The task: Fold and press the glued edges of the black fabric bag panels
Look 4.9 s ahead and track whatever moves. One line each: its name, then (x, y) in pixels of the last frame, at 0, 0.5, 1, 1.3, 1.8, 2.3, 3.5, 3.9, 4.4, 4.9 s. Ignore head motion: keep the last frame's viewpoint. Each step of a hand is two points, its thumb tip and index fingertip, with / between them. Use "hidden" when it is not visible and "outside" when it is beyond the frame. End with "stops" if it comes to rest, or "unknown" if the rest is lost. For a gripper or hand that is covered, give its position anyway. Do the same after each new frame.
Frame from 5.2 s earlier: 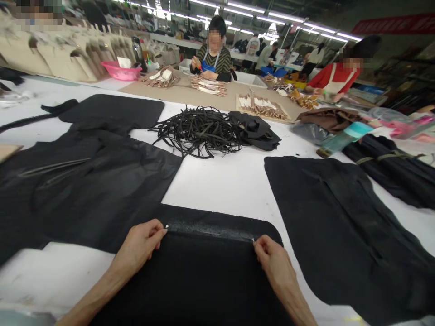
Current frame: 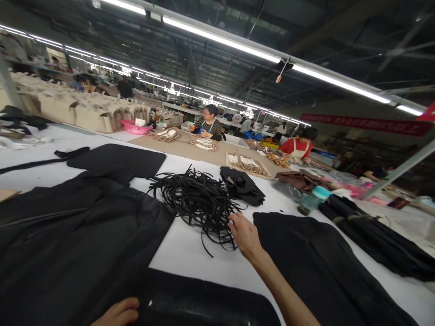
thin black strip: hidden hidden (202, 279) outside (201, 325) (207, 309) (203, 309) (201, 306) (207, 308) (210, 309)
right hand: (231, 226)/(226, 223) (210, 215)/(205, 214) (202, 298)/(192, 289) outside outside (251, 314)/outside (250, 311)/outside (253, 310)/outside (255, 312)/outside (255, 313)/(255, 318)

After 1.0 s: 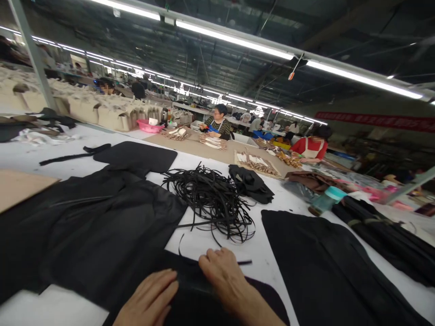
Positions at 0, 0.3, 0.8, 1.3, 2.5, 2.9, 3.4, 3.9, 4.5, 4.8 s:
thin black strip: (212, 262) (197, 298) (212, 300) (217, 288) (212, 289) (211, 286) (216, 288) (219, 290) (209, 287) (204, 287)
right hand: (212, 277)/(204, 268) (216, 317)/(209, 319) (258, 309)/outside (258, 296)/(265, 315) (256, 295)/(261, 312) (259, 295)/(261, 309) (261, 297)/(265, 310) (261, 297)/(261, 302) (223, 310)/(211, 285) (220, 308)/(208, 281)

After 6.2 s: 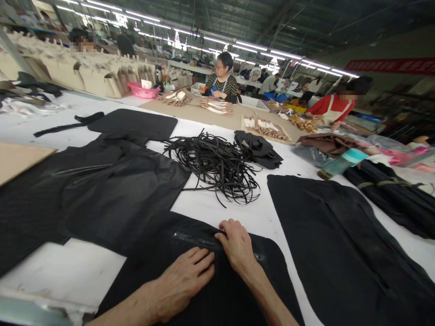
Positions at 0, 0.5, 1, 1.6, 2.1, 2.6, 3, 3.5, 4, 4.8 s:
black fabric panel with slit: (204, 281) (205, 283) (205, 282) (212, 284) (206, 289) (205, 293) (204, 295) (205, 292) stops
left hand: (197, 287)/(217, 271) (203, 273)/(219, 267) (228, 256)/(233, 262) (203, 247)/(205, 255) (192, 239)/(193, 247) (192, 246)/(202, 244) (186, 243)/(202, 236) (202, 247)/(205, 255) (201, 246)/(204, 253) (203, 249)/(207, 251)
right hand: (221, 232)/(220, 231) (232, 219)/(233, 228) (236, 224)/(231, 215) (248, 259)/(242, 263) (242, 259)/(231, 257) (229, 262)/(223, 262) (232, 268)/(222, 265) (228, 258)/(220, 254) (229, 255)/(219, 250) (220, 251)/(214, 252)

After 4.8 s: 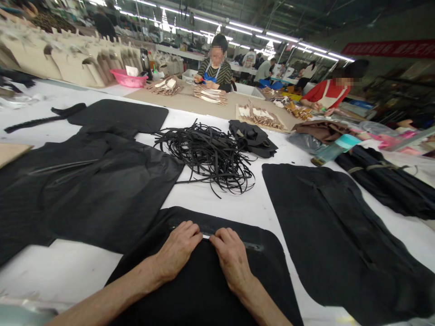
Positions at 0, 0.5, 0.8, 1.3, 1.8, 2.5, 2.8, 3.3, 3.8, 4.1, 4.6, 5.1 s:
black fabric panel with slit: (203, 276) (204, 276) (205, 278) (208, 277) (212, 271) (208, 273) (205, 271) (204, 269) stops
left hand: (198, 240)/(203, 242) (191, 246)/(202, 243) (196, 250)/(207, 245) (192, 244)/(206, 239) (185, 237)/(199, 234) (166, 231)/(181, 229) (160, 218)/(175, 209) (161, 235)/(177, 223) (156, 230)/(173, 220) (171, 227)/(183, 225) (182, 227)/(187, 226) (183, 225)/(186, 226)
right hand: (215, 241)/(209, 242) (218, 252)/(211, 245) (216, 251)/(211, 245) (249, 258)/(241, 250) (261, 261)/(252, 249) (270, 262)/(256, 249) (272, 254)/(266, 244) (187, 242)/(178, 231) (183, 253)/(178, 232) (206, 235)/(203, 242) (198, 230)/(194, 229) (199, 229)/(194, 228)

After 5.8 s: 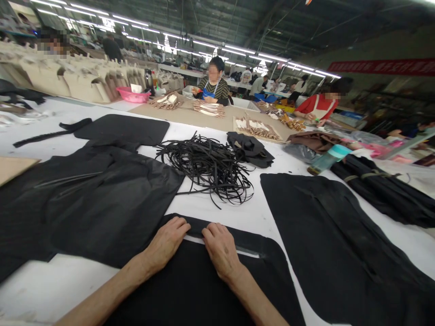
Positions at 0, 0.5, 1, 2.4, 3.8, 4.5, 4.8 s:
black fabric panel with slit: (203, 281) (204, 280) (205, 280) (203, 279) (214, 280) (216, 277) (216, 276)
left hand: (186, 232)/(191, 231) (187, 231)/(188, 235) (188, 227)/(188, 233) (172, 237)/(184, 230) (214, 256)/(231, 245) (225, 251)/(245, 246) (224, 250)/(247, 246)
right hand: (205, 238)/(204, 239) (231, 241)/(228, 247) (231, 238)/(228, 242) (232, 237)/(230, 241) (252, 243)/(251, 248) (255, 250)/(252, 248) (260, 249)/(260, 248)

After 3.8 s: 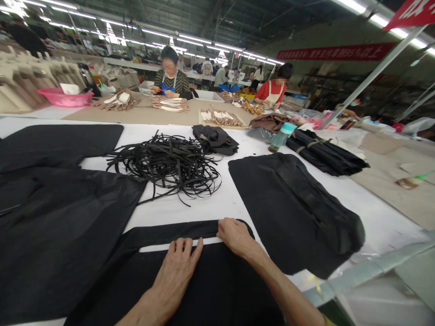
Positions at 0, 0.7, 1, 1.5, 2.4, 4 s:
black fabric panel with slit: (187, 281) (187, 278) (189, 276) (189, 277) (180, 283) (173, 286)
left hand: (185, 256)/(202, 240) (196, 247)/(216, 236) (194, 247)/(217, 235) (194, 247)/(218, 235) (186, 253)/(202, 237) (151, 283)/(163, 260)
right hand: (222, 231)/(222, 235) (225, 237)/(222, 235) (229, 233)/(229, 232) (233, 225)/(231, 228) (209, 232)/(218, 231) (141, 240)/(152, 235)

